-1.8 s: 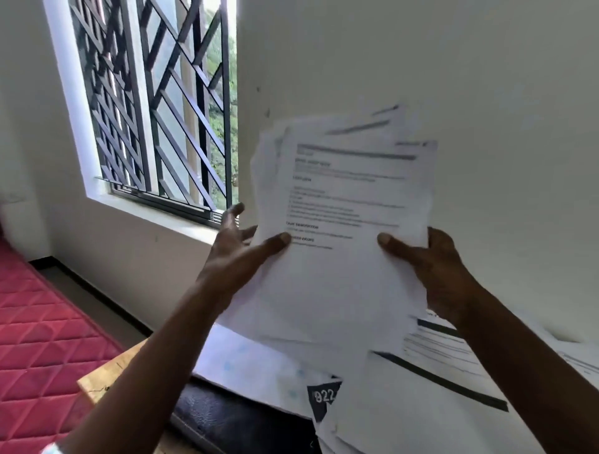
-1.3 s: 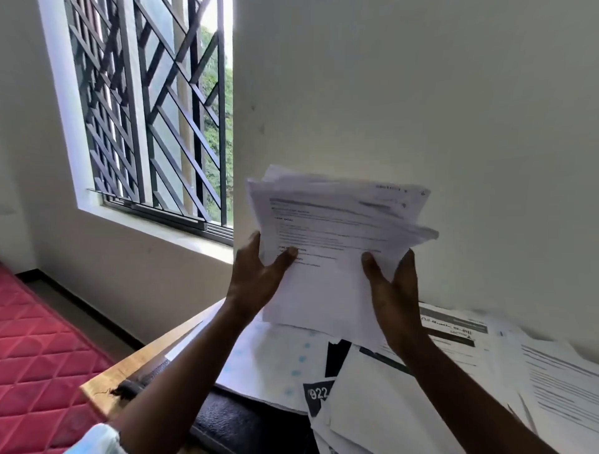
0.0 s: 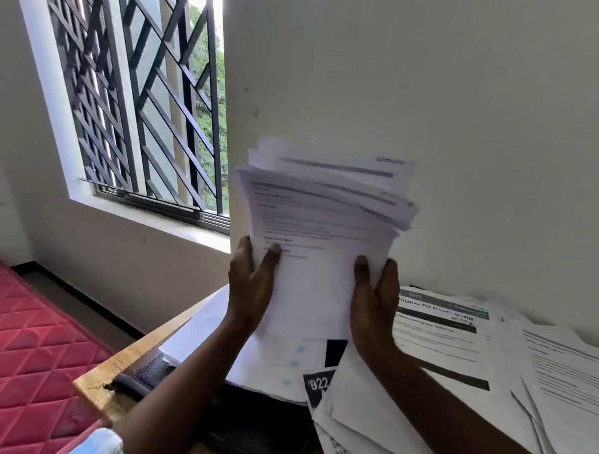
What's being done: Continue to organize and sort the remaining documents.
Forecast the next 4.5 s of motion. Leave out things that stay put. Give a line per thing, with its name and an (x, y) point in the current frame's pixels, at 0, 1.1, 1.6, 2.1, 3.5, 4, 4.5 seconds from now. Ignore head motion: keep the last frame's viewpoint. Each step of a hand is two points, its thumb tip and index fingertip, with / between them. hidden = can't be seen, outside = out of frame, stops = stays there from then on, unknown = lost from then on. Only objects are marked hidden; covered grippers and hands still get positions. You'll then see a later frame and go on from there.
stack of white printed papers: (318, 248) (316, 239) (277, 278) (244, 338) (246, 333) stops
bundle of papers with narrow dark bands: (426, 370) (426, 370) (426, 370) (426, 370) (503, 415) (531, 406) (429, 368)
left hand: (277, 243)/(270, 242) (264, 258)/(266, 247) (232, 270)/(227, 256) (193, 322)/(187, 303) (355, 382)/(347, 354) (426, 313)/(411, 334) (388, 298)/(396, 288)
right hand: (363, 256)/(365, 256) (353, 269)/(356, 260) (340, 273)/(340, 284) (375, 334)/(373, 337) (371, 434)/(366, 373) (431, 369)/(424, 350) (505, 321)/(535, 294)

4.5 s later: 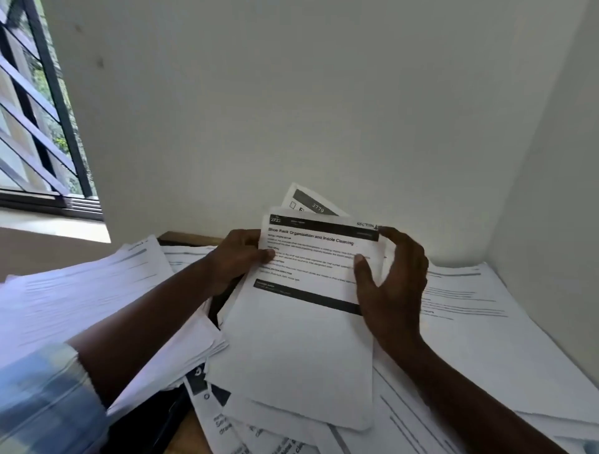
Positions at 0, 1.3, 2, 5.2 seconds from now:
bundle of papers with narrow dark bands: (309, 314) (457, 246) (370, 269) (414, 271)
black-banded sheet numbered 8675: (262, 440) (262, 440) (268, 365) (438, 255)
black-banded sheet numbered 922: (215, 421) (215, 421) (219, 397) (404, 195)
loose heap of white printed sheets: (477, 342) (477, 342) (477, 342) (380, 370)
left hand: (272, 257)/(280, 247) (283, 321)/(258, 317) (241, 239)/(250, 244) (329, 267)/(288, 235)
right hand: (360, 257)/(381, 230) (438, 254)/(419, 254) (403, 261)/(404, 250) (441, 260)/(432, 252)

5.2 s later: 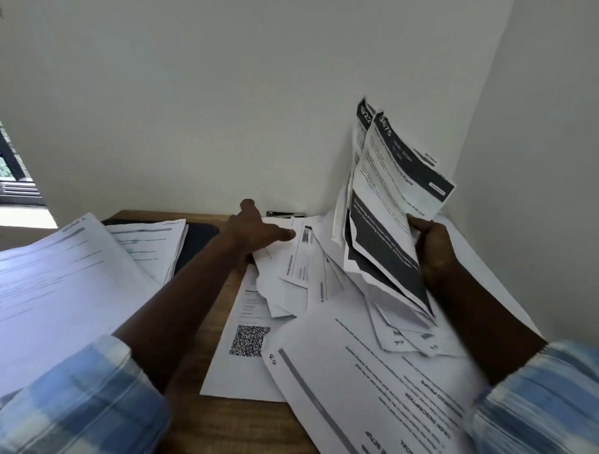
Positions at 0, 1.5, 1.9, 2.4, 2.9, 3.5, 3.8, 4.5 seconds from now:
bundle of papers with narrow dark bands: (379, 229) (430, 209) (438, 195) (442, 176) (440, 168) (456, 169) (479, 177) (450, 181)
black-banded sheet numbered 8675: (398, 211) (441, 199) (456, 180) (460, 172) (458, 170) (472, 165) (491, 162) (463, 171)
Clean Glasses instruction sheet: hidden hidden (441, 351) (441, 351) (441, 351) (441, 351) (433, 318) (441, 316)
loose heap of white printed sheets: (346, 323) (348, 299) (280, 263) (256, 273) (263, 271) (215, 264) stops
left hand: (294, 232)/(251, 204) (330, 246)/(314, 227) (255, 151)/(226, 157) (201, 183)/(188, 145) (382, 334)/(386, 274) (401, 320)/(389, 263) (376, 279)/(384, 241) (420, 331)/(402, 280)
right hand: (402, 215)/(394, 209) (421, 224)/(417, 229) (438, 205)/(422, 206) (445, 202)/(436, 199) (454, 197)/(435, 195) (464, 190)/(447, 189) (471, 196)/(464, 198) (457, 196)/(443, 195)

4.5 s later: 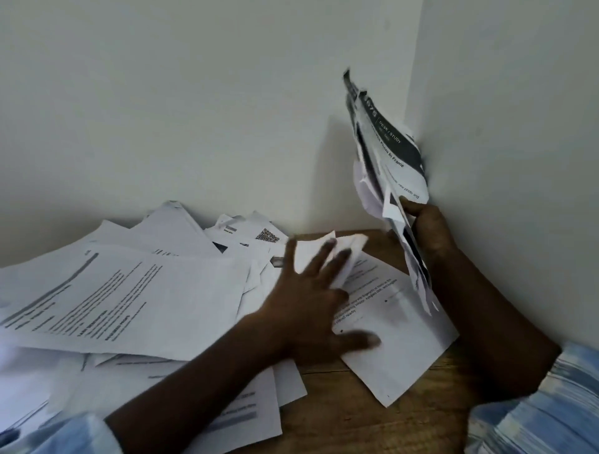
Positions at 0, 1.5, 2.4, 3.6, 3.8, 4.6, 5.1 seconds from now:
bundle of papers with narrow dark bands: (388, 187) (279, 233) (252, 361) (315, 302) stops
black-banded sheet numbered 8675: (398, 178) (289, 216) hidden hidden (303, 287) (318, 297) (383, 221)
Clean Glasses instruction sheet: (388, 323) hidden (196, 322) (254, 348) (246, 347) (225, 357) (232, 356)
left hand: (374, 340)/(355, 288) outside (201, 311)/(189, 321) (241, 264)/(240, 269) (238, 266)/(221, 275) (250, 272)/(232, 257) (244, 277)/(231, 255)
right hand: (396, 201)/(384, 201) (356, 219)/(348, 210) (296, 236)/(268, 259) (292, 263)/(298, 248) (296, 263)/(300, 250) (351, 224)/(344, 218) (365, 131)/(358, 128)

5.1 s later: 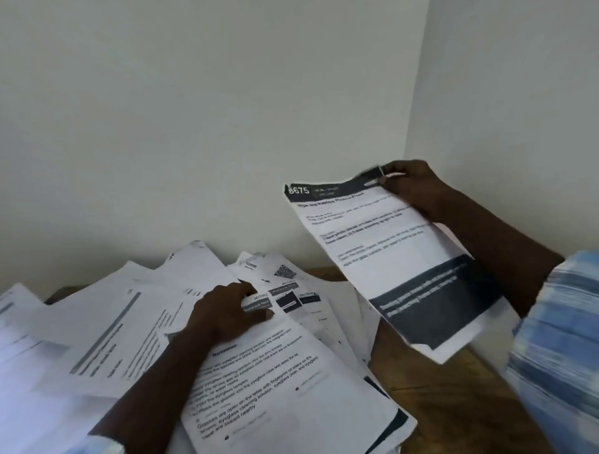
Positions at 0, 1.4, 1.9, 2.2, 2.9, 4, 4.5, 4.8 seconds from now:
bundle of papers with narrow dark bands: (332, 337) (339, 348) (337, 359) (336, 361) (340, 352) (386, 313) (365, 371) (369, 378)
black-banded sheet numbered 8675: (398, 257) (257, 415) (258, 412) (254, 415) (261, 405) (304, 380) (271, 407) (264, 411)
Clean Glasses instruction sheet: (276, 384) (277, 311) (275, 307) (279, 307) hidden hidden hidden hidden
left hand: (273, 308)/(256, 288) (254, 337)/(267, 324) (252, 339)/(264, 326) (244, 339)/(263, 320) (261, 322)/(268, 318) (260, 294)/(274, 282) (277, 325)/(285, 305) (273, 324)/(285, 295)
right hand: (380, 184)/(376, 182) (332, 304)/(331, 299) (321, 305)/(326, 299) (323, 304)/(325, 300) (333, 292)/(330, 298) (313, 224)/(314, 228) (306, 294)/(316, 303) (310, 287)/(315, 299)

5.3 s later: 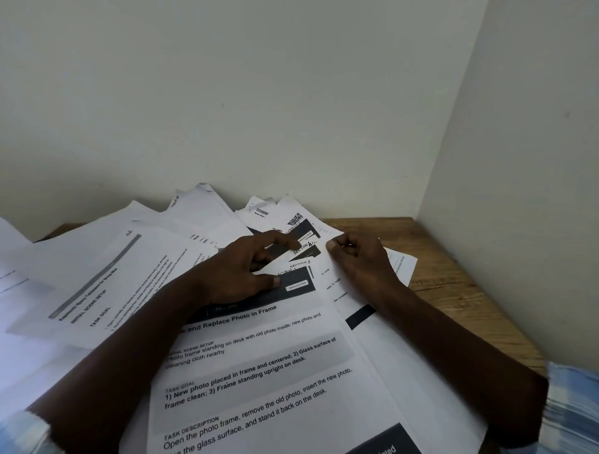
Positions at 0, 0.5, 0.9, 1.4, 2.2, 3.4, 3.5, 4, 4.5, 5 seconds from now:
bundle of papers with narrow dark bands: (379, 346) (383, 342) (384, 339) (382, 344) (393, 318) hidden hidden (398, 330) (323, 330) (349, 190)
black-banded sheet numbered 8675: (267, 374) (257, 382) (258, 379) (254, 381) (293, 358) (290, 354) (283, 361) (292, 351) (284, 357) (335, 190)
black-banded sheet numbered 922: hidden hidden hidden hidden (362, 234) (398, 332) (392, 343) (345, 306) (337, 314) (327, 324)
left hand: (275, 279)/(296, 246) (283, 294)/(294, 260) (288, 294)/(285, 267) (285, 298)/(284, 275) (281, 269)/(279, 265) (290, 242)/(260, 256) (297, 263)/(273, 267) (288, 256)/(274, 255) (276, 231)/(272, 241) (273, 180)/(246, 157)
right hand: (328, 240)/(328, 252) (328, 240)/(327, 251) (332, 240)/(331, 251) (315, 261)/(317, 267) (375, 181)/(371, 191) (341, 246)/(344, 254) (327, 258)/(343, 275) (319, 268)/(336, 274) (308, 307)/(315, 257) (407, 135)/(395, 134)

